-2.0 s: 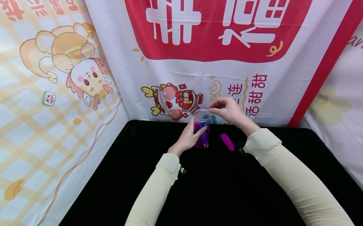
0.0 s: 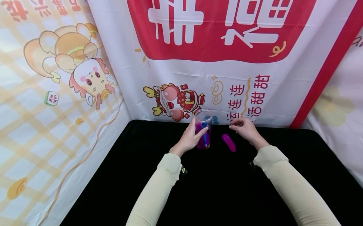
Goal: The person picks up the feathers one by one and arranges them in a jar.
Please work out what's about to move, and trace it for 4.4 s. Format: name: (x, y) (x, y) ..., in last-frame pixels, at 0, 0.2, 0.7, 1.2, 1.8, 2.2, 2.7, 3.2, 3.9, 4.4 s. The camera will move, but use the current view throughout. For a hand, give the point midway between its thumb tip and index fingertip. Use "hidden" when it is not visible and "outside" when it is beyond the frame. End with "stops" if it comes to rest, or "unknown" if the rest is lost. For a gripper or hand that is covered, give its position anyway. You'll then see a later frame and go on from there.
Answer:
magenta feather: (229, 143) (229, 143) (229, 143) (229, 143) (229, 143) (229, 142) (229, 142) (229, 142) (231, 137) (232, 135)
right hand: (227, 125) (227, 128) (229, 135) (228, 138) (226, 140) (226, 140) (226, 141) (227, 140) (228, 136) (230, 134)

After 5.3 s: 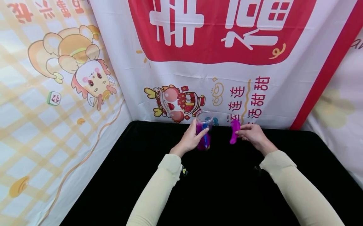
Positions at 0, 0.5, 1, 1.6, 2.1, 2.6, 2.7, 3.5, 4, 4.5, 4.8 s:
magenta feather: (235, 132) (235, 128) (233, 122) (229, 115) (222, 109) (216, 104) (214, 104) (208, 109) (207, 114) (206, 123) (206, 123)
right hand: (233, 131) (233, 127) (231, 122) (228, 114) (220, 108) (214, 104) (212, 103) (206, 108) (205, 112) stops

